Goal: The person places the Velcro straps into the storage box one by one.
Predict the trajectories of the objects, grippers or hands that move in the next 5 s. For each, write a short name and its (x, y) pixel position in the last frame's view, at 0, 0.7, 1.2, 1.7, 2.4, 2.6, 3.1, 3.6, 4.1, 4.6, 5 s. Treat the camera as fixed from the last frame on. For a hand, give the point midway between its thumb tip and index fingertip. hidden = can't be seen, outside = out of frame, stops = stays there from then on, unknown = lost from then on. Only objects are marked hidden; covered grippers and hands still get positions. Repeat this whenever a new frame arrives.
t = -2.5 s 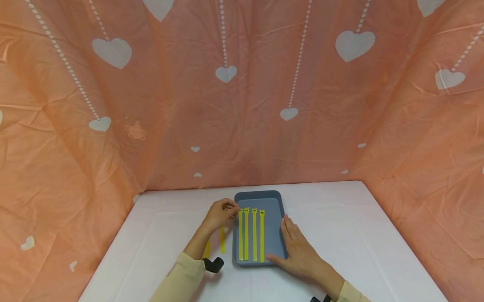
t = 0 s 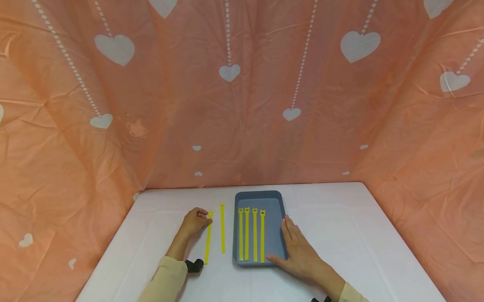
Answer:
yellow Velcro strap: (209, 238) (208, 239) (208, 237) (207, 237) (207, 238) (207, 237) (207, 234) (210, 229) (215, 226) (222, 221) (234, 220)
left hand: (206, 218) (206, 219) (206, 219) (207, 218) (205, 217) (203, 216) (203, 213) (205, 209) (209, 204) (216, 199) (227, 199)

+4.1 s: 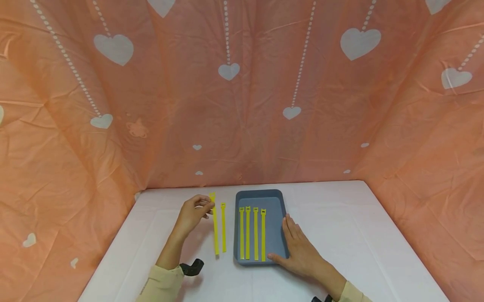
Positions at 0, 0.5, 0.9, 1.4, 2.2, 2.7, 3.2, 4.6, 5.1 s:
yellow Velcro strap: (216, 225) (222, 220) (234, 219) (246, 222) (261, 223) (268, 224) (270, 226) (271, 232) (271, 233)
left hand: (210, 203) (216, 199) (227, 198) (240, 200) (256, 202) (262, 204) (265, 207) (267, 218) (266, 220)

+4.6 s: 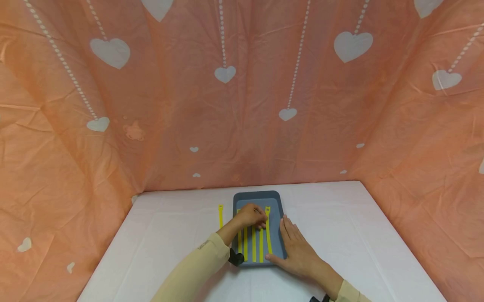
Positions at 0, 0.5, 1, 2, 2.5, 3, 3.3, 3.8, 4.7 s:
left hand: (264, 219) (264, 221) (264, 222) (263, 217) (254, 211) (237, 208) (226, 207) (217, 210) (216, 215)

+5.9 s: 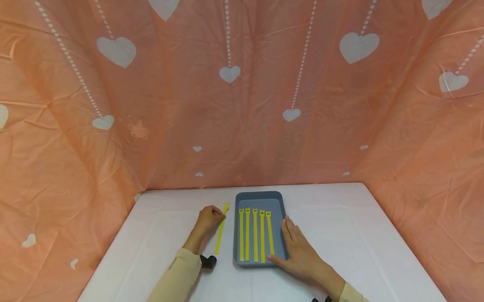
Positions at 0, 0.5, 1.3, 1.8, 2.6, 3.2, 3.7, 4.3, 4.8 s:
yellow Velcro strap: (221, 229) (219, 228) (218, 227) (219, 224) (219, 215) (223, 208) (236, 206) (252, 210) (257, 213)
left hand: (219, 217) (219, 216) (217, 215) (215, 210) (215, 202) (220, 194) (231, 193) (247, 198) (253, 200)

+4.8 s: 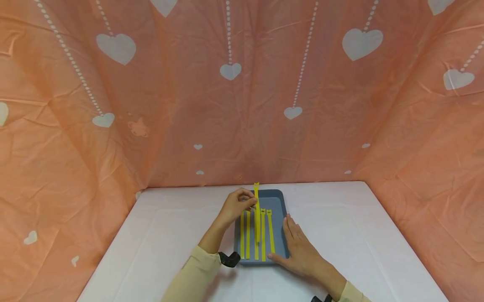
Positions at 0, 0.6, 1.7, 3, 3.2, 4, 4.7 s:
yellow Velcro strap: (258, 212) (266, 216) (278, 218) (280, 230) stops
left hand: (254, 199) (262, 202) (273, 202) (275, 217) stops

